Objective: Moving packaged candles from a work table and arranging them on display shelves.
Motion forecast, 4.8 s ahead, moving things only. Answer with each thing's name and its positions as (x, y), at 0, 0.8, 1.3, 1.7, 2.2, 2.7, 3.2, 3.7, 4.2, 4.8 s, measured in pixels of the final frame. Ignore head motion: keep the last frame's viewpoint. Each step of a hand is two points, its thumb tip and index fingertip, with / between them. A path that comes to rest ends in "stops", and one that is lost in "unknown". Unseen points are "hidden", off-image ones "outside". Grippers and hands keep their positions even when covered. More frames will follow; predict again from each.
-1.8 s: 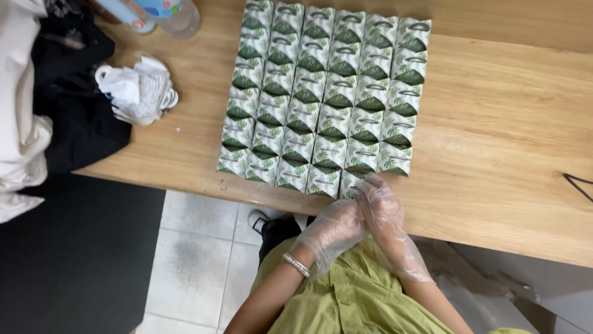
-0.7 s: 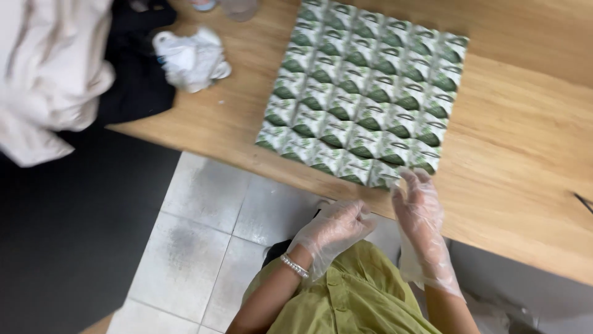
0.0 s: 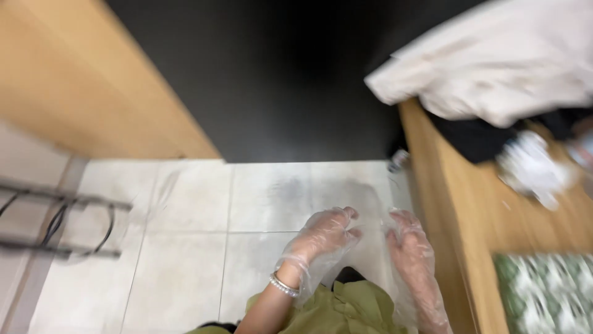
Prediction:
left hand: (360, 234)/(354, 216) (178, 186)/(167, 188) (11, 297)/(9, 316) outside outside outside outside unknown
right hand: (392, 232)/(393, 212) (184, 156)/(178, 151) (32, 270)/(18, 273) outside outside outside outside unknown

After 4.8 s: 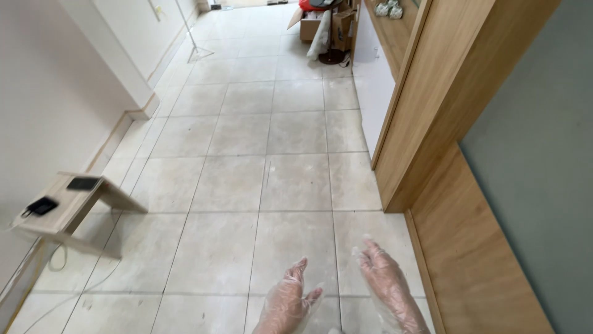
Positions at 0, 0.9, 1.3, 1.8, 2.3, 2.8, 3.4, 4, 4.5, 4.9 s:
green and white candle gift box: (382, 10) (382, 10) (382, 10) (382, 10) (382, 10) (382, 10) (377, 12) (348, 11) (315, 25) (296, 41)
left hand: (318, 292)/(301, 257) (317, 92)/(312, 81) (329, 59)/(325, 52) (331, 20)/(331, 19) outside outside outside outside/(356, 9) (320, 16)/(323, 30) (303, 31)/(303, 48)
right hand: (361, 258)/(367, 238) (347, 94)/(347, 92) (356, 62)/(359, 56) (368, 32)/(372, 28) (386, 22)/(389, 25) outside outside/(381, 1) outside outside/(315, 3) (292, 2)/(294, 17)

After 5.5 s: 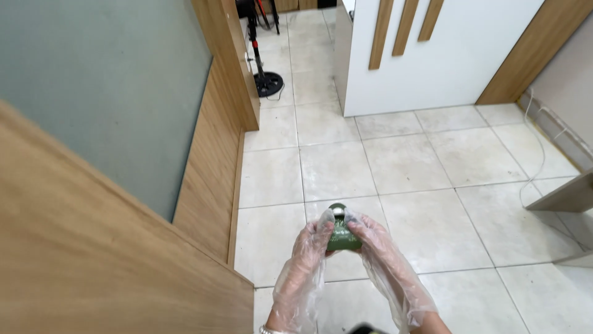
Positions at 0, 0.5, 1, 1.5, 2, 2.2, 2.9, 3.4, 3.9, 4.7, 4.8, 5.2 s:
green and white candle gift box: (341, 232) (342, 126) (325, 67) (310, 12) outside outside outside outside outside outside outside outside
left hand: (330, 223)/(328, 225) (335, 118)/(333, 129) (319, 70)/(319, 78) (303, 7)/(304, 18) outside outside outside outside outside outside outside outside
right hand: (352, 222)/(344, 218) (348, 106)/(343, 112) (329, 46)/(325, 52) outside/(311, 5) outside outside outside outside outside outside outside outside

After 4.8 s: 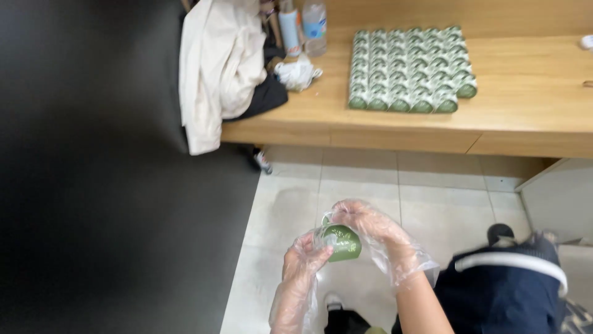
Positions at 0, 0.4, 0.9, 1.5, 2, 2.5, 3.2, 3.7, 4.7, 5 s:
green and white candle gift box: (339, 241) (394, 170) (441, 114) (470, 93) (473, 96) (475, 86) (477, 79) (477, 75) hidden hidden
left hand: (330, 249)/(321, 233) (387, 180)/(378, 161) (430, 124)/(428, 106) (456, 112)/(448, 115) (489, 120)/(479, 122) (503, 90)/(480, 102) (478, 93)/(467, 101) (468, 87)/(456, 98) (305, 210)/(312, 225) (275, 261)/(284, 273)
right hand: (335, 219)/(333, 216) (395, 157)/(392, 158) (448, 108)/(446, 109) (474, 99)/(475, 96) (476, 101)/(475, 99) (484, 92)/(479, 91) (482, 86)/(479, 85) (479, 59)/(479, 55) (288, 181)/(283, 183) (244, 246)/(237, 247)

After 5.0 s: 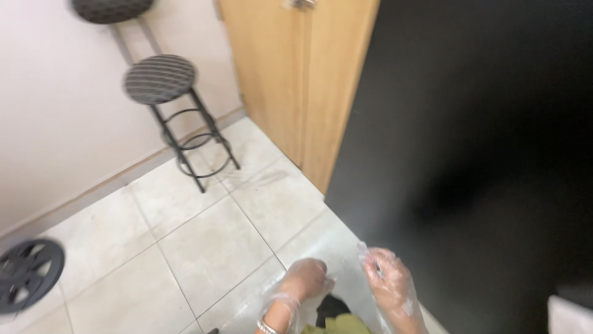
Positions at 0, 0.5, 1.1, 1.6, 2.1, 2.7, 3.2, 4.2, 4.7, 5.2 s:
left hand: (333, 281)/(319, 280) (244, 208)/(237, 222) (59, 239)/(56, 253) outside outside outside outside unknown
right hand: (365, 262)/(368, 255) (254, 188)/(256, 186) (59, 223)/(64, 222) outside outside outside outside unknown

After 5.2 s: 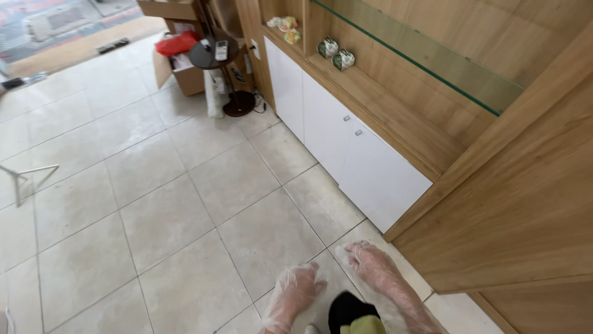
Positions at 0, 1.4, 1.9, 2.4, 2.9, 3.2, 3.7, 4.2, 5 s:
green and white candle gift box: (344, 60) (344, 60) (343, 59) (333, 54) (341, 96) (359, 158) (436, 316) outside hidden
left hand: (325, 287)/(314, 275) (296, 50)/(298, 54) (298, 43)/(301, 47) (315, 39)/(322, 40) (352, 62)/(359, 87) (363, 132)/(370, 154) (456, 281)/(461, 305) outside unknown
right hand: (350, 260)/(348, 250) (337, 43)/(341, 44) (343, 49)/(347, 48) (343, 32)/(345, 39) (360, 68)/(357, 74) (385, 141)/(380, 143) outside outside unknown

